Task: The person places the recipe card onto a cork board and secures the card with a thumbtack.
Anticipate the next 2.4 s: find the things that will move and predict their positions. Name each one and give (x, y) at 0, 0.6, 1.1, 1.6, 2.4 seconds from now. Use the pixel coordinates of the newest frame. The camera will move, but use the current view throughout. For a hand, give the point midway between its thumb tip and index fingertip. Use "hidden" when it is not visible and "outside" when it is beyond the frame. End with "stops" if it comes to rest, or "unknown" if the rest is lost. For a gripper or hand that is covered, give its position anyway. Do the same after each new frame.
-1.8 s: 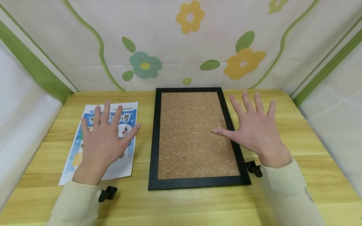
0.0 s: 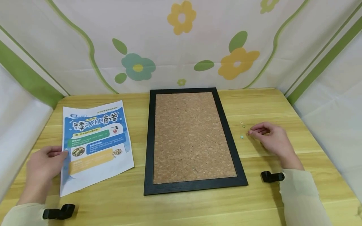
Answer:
colorful printed recipe card: (97, 144) (98, 140) (95, 133) (111, 125) (161, 127)
left hand: (58, 151) (65, 144) (59, 139) (73, 131) (130, 125)
right hand: (252, 131) (245, 137) (244, 137) (244, 137) (246, 134)

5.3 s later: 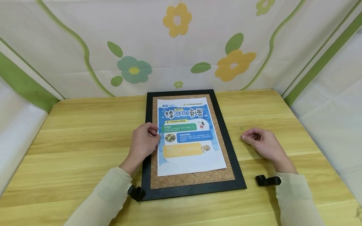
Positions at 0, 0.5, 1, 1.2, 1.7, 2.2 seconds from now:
mint green thumbtack: (241, 137) (241, 137) (240, 137) (240, 138) (241, 138) (232, 121)
right hand: (244, 137) (244, 138) (244, 138) (244, 138) (244, 137) (234, 121)

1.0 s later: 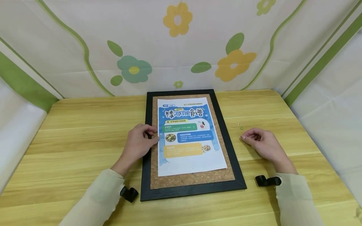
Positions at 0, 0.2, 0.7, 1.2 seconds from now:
mint green thumbtack: (241, 137) (241, 138) (241, 138) (233, 121)
right hand: (244, 138) (244, 138) (244, 137) (234, 121)

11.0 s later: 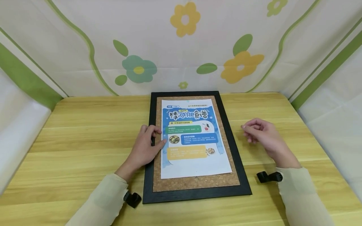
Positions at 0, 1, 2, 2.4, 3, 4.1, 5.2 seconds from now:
small metallic thumbtack: hidden (247, 131) (246, 131) (246, 131) (247, 130) (245, 127) (242, 125)
right hand: (244, 127) (256, 130) (249, 130) (249, 131) (251, 129) (248, 127) (244, 126)

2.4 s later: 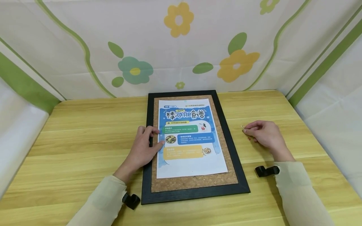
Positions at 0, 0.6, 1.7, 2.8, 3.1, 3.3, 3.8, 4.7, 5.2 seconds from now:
small metallic thumbtack: (243, 131) (244, 129) (242, 127) (239, 124) (235, 124) (233, 125) (227, 125) (222, 126) (219, 126)
right hand: (246, 130) (248, 128) (245, 126) (240, 126) (236, 124) (235, 126) (229, 126) (223, 127) (221, 127)

